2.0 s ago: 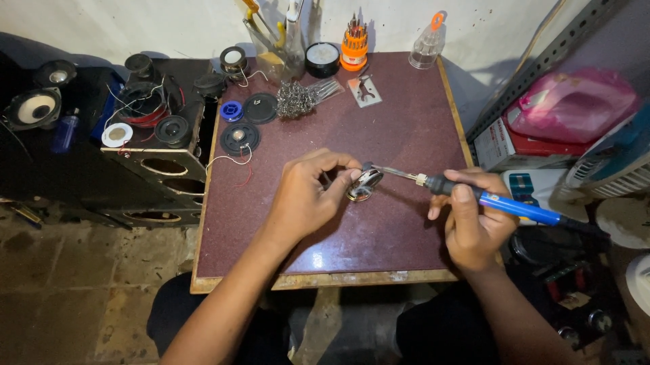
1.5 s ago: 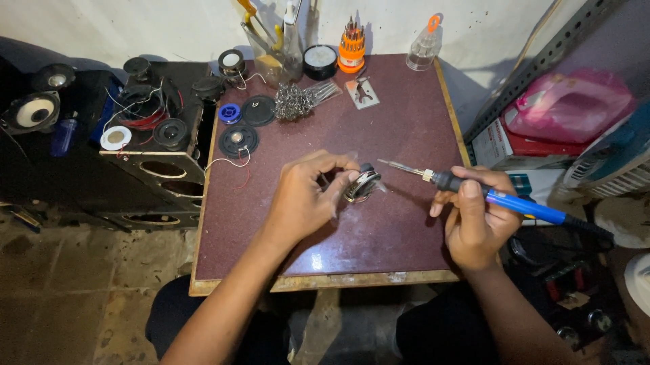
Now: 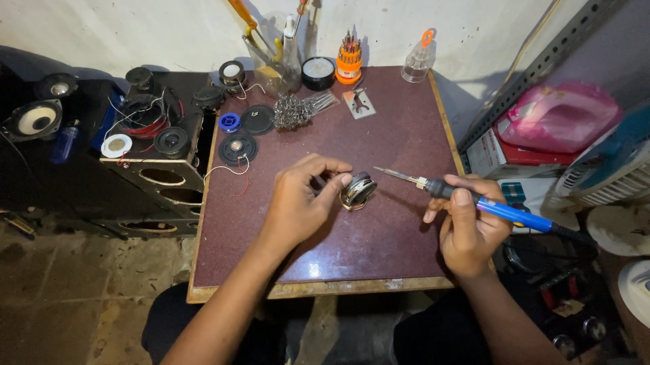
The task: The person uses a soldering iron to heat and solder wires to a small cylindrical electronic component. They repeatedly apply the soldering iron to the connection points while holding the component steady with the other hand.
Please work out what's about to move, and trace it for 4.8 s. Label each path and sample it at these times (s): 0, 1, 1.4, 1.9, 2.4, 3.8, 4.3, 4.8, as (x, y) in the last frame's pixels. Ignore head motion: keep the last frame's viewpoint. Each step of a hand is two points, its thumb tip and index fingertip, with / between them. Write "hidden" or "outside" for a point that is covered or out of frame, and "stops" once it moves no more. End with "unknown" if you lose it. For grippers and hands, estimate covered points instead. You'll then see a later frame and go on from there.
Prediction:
blue soldering iron: (472, 200) (471, 201) (470, 201) (469, 202) (463, 205) stops
right hand: (460, 191)/(451, 184) (458, 191)/(451, 184) (456, 190)/(449, 185) (455, 190)/(447, 185) (448, 194)/(441, 187) (442, 198)/(438, 193) (442, 197)/(437, 192) (448, 198)/(443, 193)

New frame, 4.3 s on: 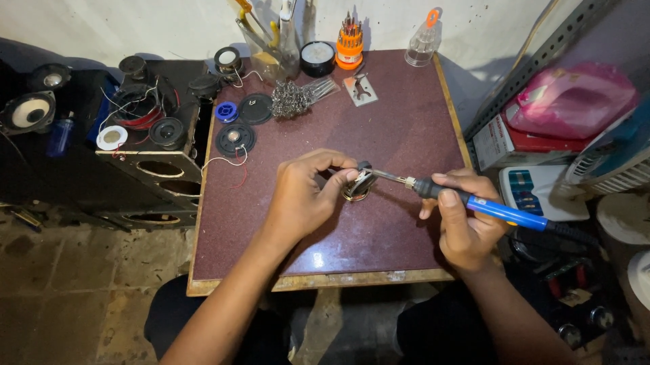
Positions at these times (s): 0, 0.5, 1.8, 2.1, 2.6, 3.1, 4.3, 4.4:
blue soldering iron: (463, 200) (468, 198) (474, 194) stops
left hand: (353, 171)/(357, 170) (353, 171)/(357, 168) (353, 173)/(356, 170) (352, 172)/(356, 169) (354, 177)/(358, 166) (338, 185)/(350, 166) (344, 177)/(349, 173) (346, 177)/(350, 175)
right hand: (446, 187)/(441, 182) (452, 188)/(448, 183) (457, 183)/(454, 179) stops

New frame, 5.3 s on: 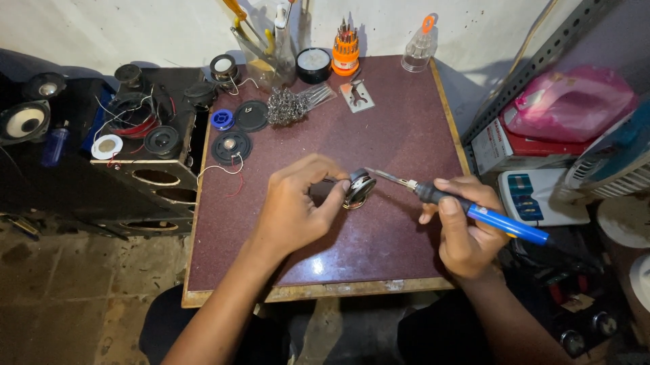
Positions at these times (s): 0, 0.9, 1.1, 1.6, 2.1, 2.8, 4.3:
blue soldering iron: (463, 206) (462, 206) (462, 207) (453, 220) (447, 228) stops
right hand: (446, 196)/(444, 187) (445, 195)/(443, 188) (446, 196)/(443, 189) (435, 208)/(432, 197) (427, 215)/(424, 203) stops

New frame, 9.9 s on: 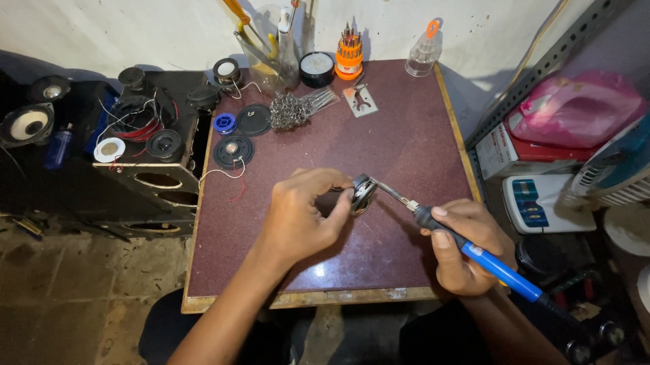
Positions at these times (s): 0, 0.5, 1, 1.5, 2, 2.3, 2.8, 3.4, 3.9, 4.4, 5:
blue soldering iron: (458, 240) (456, 241) (451, 244) (448, 247) (441, 253) (457, 242) (465, 100) (429, 105) (423, 107) (418, 108) (424, 107)
right hand: (438, 227)/(438, 218) (436, 228)/(436, 218) (429, 229)/(430, 220) (426, 230)/(429, 221) (421, 242)/(421, 224) (436, 234)/(437, 215) (465, 80)/(444, 111) (416, 90)/(406, 121) (411, 91)/(403, 122) (405, 92)/(398, 123) (414, 89)/(402, 120)

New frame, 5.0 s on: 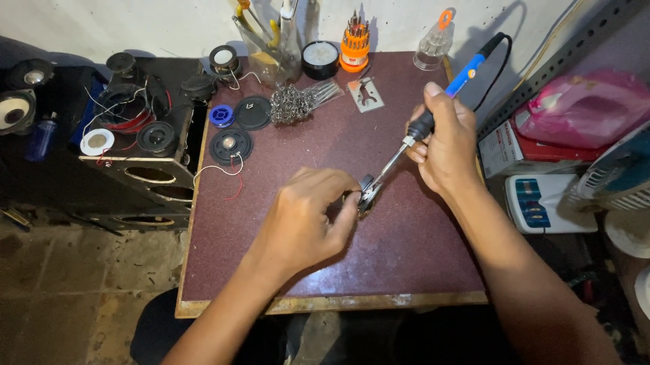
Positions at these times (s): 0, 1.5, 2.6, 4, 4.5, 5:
blue soldering iron: (439, 104) (425, 183) (423, 190) (482, 123) (490, 106) (475, 111)
short thin wire: (349, 193) (346, 198) (348, 197) (304, 166) hidden hidden
left hand: (357, 197)/(361, 195) (354, 205)/(357, 202) (356, 205)/(355, 206) (331, 170)/(333, 165) (358, 184)/(355, 179) (356, 185)/(355, 184)
right hand: (429, 84)/(414, 118) (373, 198)/(389, 158) (373, 195)/(390, 165) (466, 122)/(461, 88) (502, 94)/(459, 99) (485, 101)/(446, 109)

